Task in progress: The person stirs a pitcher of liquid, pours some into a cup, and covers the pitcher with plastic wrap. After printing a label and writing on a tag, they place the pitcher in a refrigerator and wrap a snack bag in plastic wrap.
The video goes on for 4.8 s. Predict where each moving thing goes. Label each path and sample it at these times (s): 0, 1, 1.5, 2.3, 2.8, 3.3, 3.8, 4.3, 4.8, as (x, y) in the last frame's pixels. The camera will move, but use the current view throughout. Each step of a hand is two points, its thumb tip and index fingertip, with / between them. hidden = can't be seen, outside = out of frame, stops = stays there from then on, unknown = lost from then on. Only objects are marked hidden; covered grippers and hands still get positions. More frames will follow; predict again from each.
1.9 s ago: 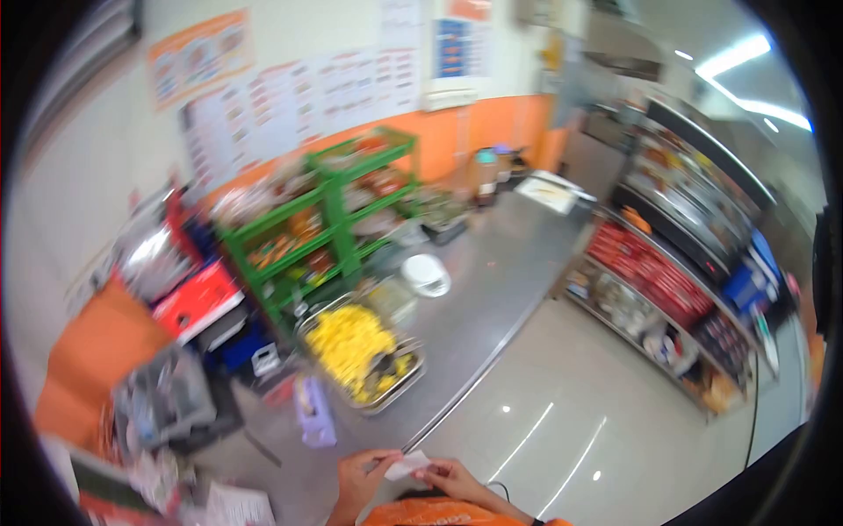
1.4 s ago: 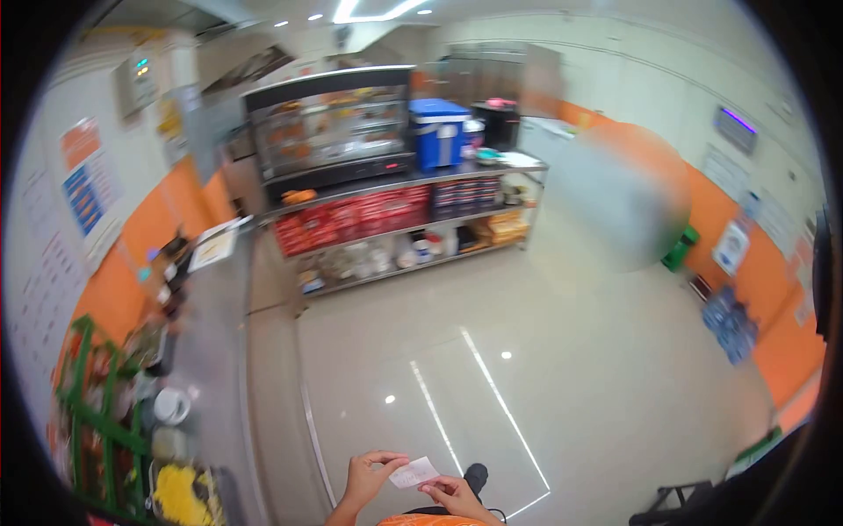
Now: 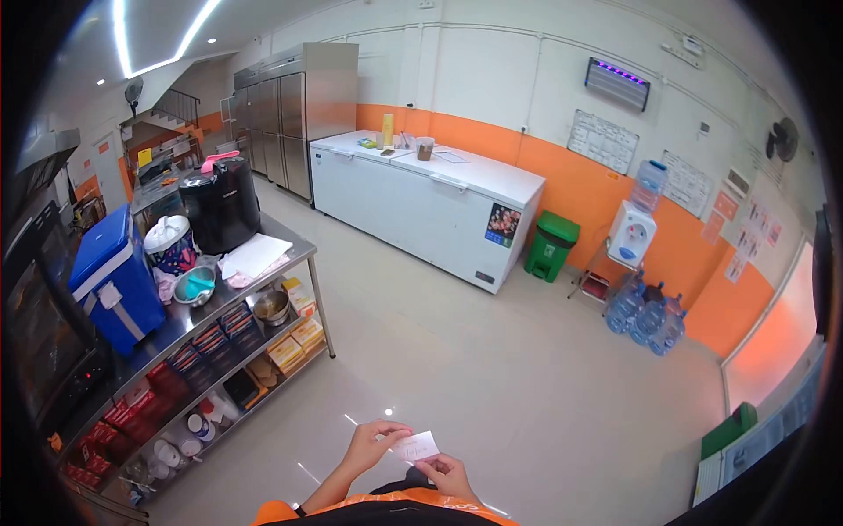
small white paper label: (416, 447) (399, 199) (380, 166) (405, 145) (415, 147) stops
left hand: (405, 432)/(409, 428) (394, 187)/(395, 189) (376, 163)/(375, 160) (404, 138)/(404, 138) (413, 141)/(414, 140) (414, 140)/(416, 137) (414, 139)/(417, 137) (415, 142)/(422, 142) (414, 151)/(423, 146)
right hand: (418, 464)/(419, 460) (402, 210)/(402, 210) (382, 171)/(382, 172) (403, 150)/(403, 153) (414, 151)/(414, 153) (415, 151)/(415, 153) (415, 155)/(413, 158) (422, 142)/(418, 150) (423, 142)/(416, 148)

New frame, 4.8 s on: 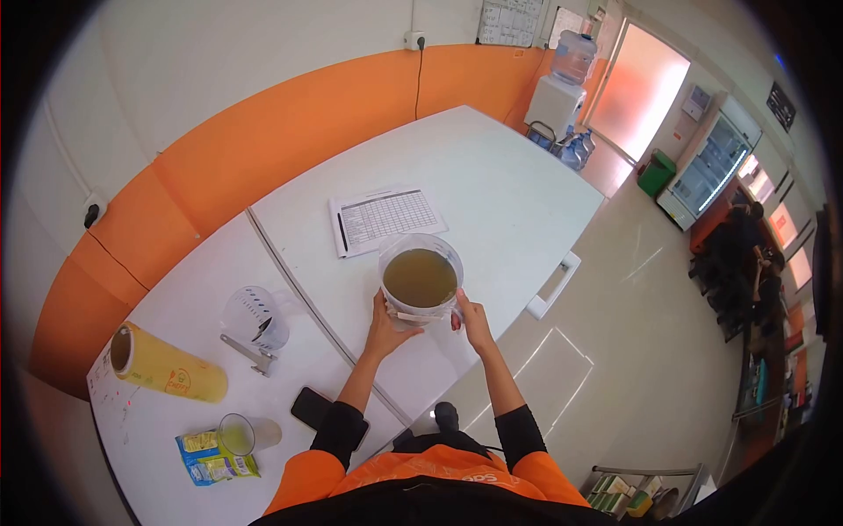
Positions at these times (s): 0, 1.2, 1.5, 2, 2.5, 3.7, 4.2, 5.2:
clear pitcher of brown liquid: (420, 281) (420, 280) (430, 287) (582, 285) (640, 268) (675, 168) (680, 153) (695, 149)
left hand: (424, 332)/(384, 285) (362, 265)/(376, 259) (380, 249)/(408, 253) (560, 238)/(572, 229) (610, 225)/(624, 237) (669, 145)/(673, 155) (674, 134)/(679, 145) (688, 139)/(688, 138)
right hand: (461, 290)/(457, 324) (467, 290)/(459, 318) (492, 289)/(484, 317) (635, 292)/(626, 315) (687, 269)/(679, 279) (689, 166)/(686, 175) (693, 154)/(691, 156) (702, 152)/(700, 153)

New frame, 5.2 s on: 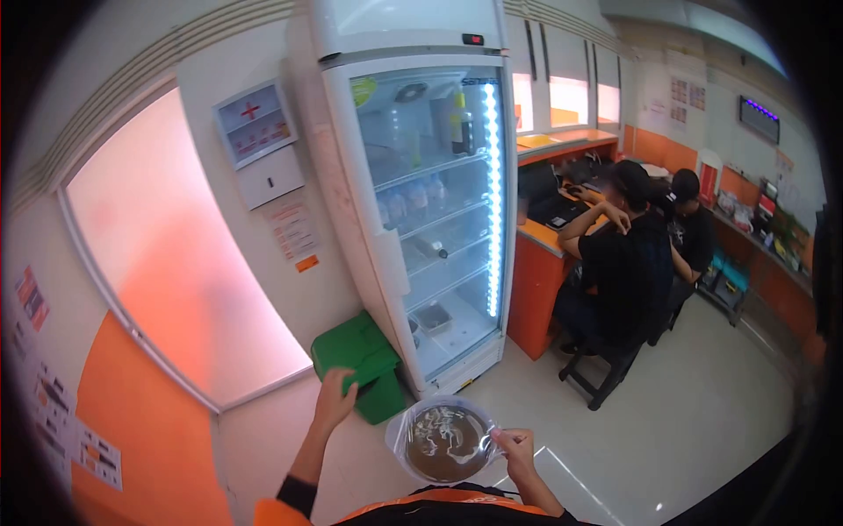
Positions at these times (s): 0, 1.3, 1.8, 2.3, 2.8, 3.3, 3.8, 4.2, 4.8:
clear pitcher of brown liquid: (445, 441) (556, 302) (597, 355) (604, 395) (576, 359) (520, 302) (479, 299) (465, 303) hidden
glass refrigerator door: (435, 224) (418, 195) (599, 222) (616, 230) (610, 233) (578, 284) stops
left hand: (355, 385)/(351, 372) (429, 298)/(425, 297) (542, 349)/(555, 335) (605, 323)/(624, 314) (593, 298)/(598, 290) (505, 304)/(505, 307) (467, 303)/(464, 304) (449, 308)/(444, 308) (445, 316)/(438, 312)
right hand: (494, 430)/(490, 446) (589, 327)/(583, 334) (625, 384)/(619, 384) (626, 431)/(625, 433) (610, 386)/(600, 395) (546, 322)/(547, 337) (490, 309)/(490, 316) (474, 305)/(476, 312) (470, 299)/(473, 304)

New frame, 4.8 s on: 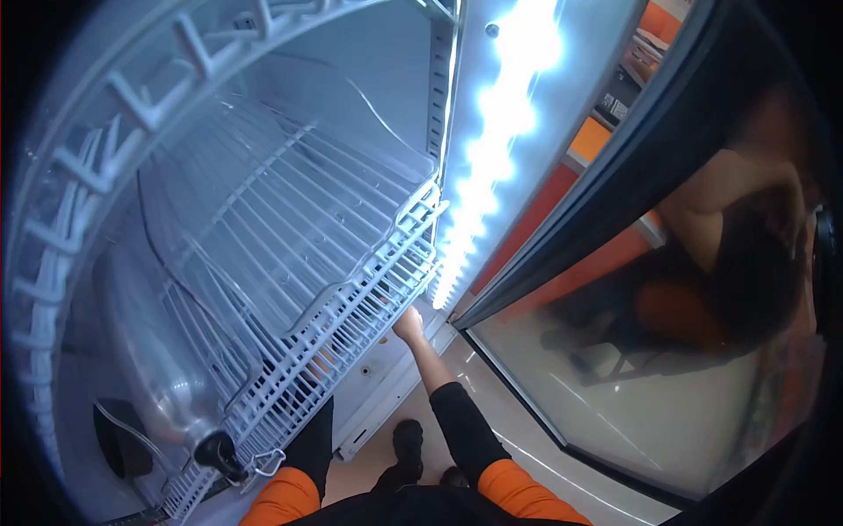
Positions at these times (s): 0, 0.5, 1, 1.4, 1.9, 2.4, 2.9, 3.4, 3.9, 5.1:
glass refrigerator door: (659, 302) (659, 302) (761, 157) (805, 171) hidden outside outside outside hidden hidden
left hand: (339, 323)/(324, 312) (397, 506)/(404, 490) outside outside unknown
right hand: (386, 298)/(395, 297) (560, 497)/(549, 505) unknown

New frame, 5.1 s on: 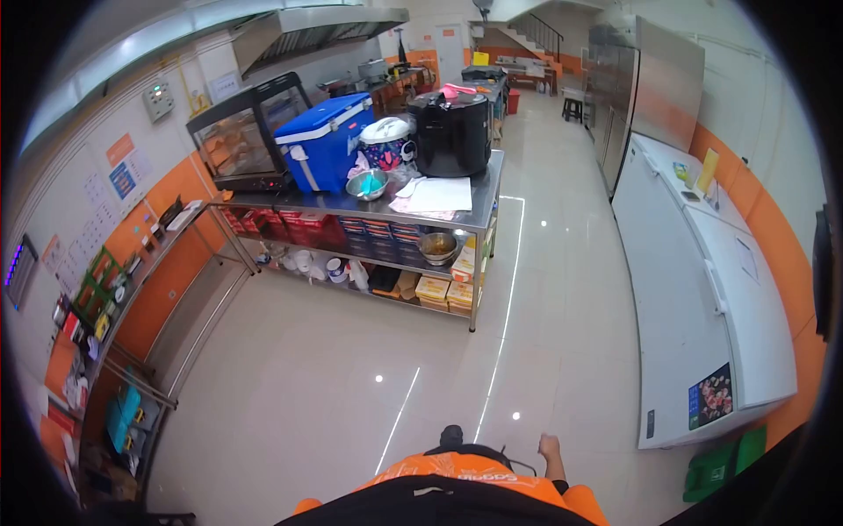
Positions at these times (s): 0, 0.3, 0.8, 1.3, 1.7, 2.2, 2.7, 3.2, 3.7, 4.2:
metal bowl with teal scoop and white spoon: (367, 185) (367, 185) (367, 185) (365, 184) (397, 168) (524, 173) (537, 194) (497, 223) (491, 230) hidden
left hand: (343, 494)/(340, 498) (380, 339)/(380, 344) (381, 189)/(384, 197) (372, 193)/(376, 194) (399, 178)/(400, 184) (514, 190)/(514, 196) (526, 200)/(521, 206) (507, 214)/(503, 218) (520, 232)/(516, 239) (520, 233)/(516, 240)
right hand: (533, 440)/(537, 450) (559, 451)/(557, 457) (583, 322)/(579, 324) (545, 248)/(545, 255) (503, 180)/(502, 187) (546, 172)/(541, 177) (555, 202)/(553, 202) (510, 228)/(509, 227) (489, 230)/(489, 228) (481, 238)/(481, 242)

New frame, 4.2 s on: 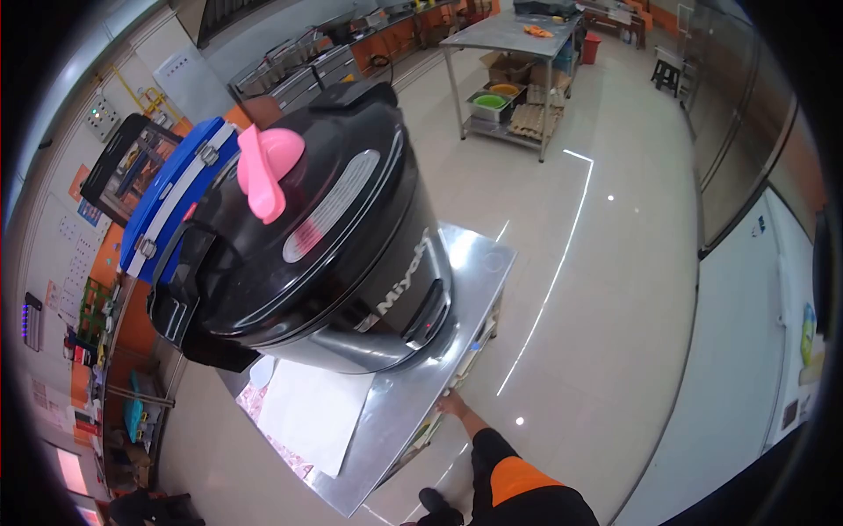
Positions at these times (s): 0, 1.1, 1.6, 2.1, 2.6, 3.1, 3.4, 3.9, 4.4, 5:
green and blue snack bag: (807, 334) (807, 334) (807, 334) (807, 334) (807, 334) (808, 334) hidden hidden (813, 287) (812, 290)
left hand: outside/(415, 522) (524, 390)/(515, 395) (623, 383)/(611, 382) (708, 362)/(702, 363) (806, 306)/(801, 309) (813, 309)/(810, 310) unknown
right hand: (433, 393)/(439, 387) (594, 428)/(590, 434) (649, 464)/(642, 469) (764, 424)/(761, 426) unknown

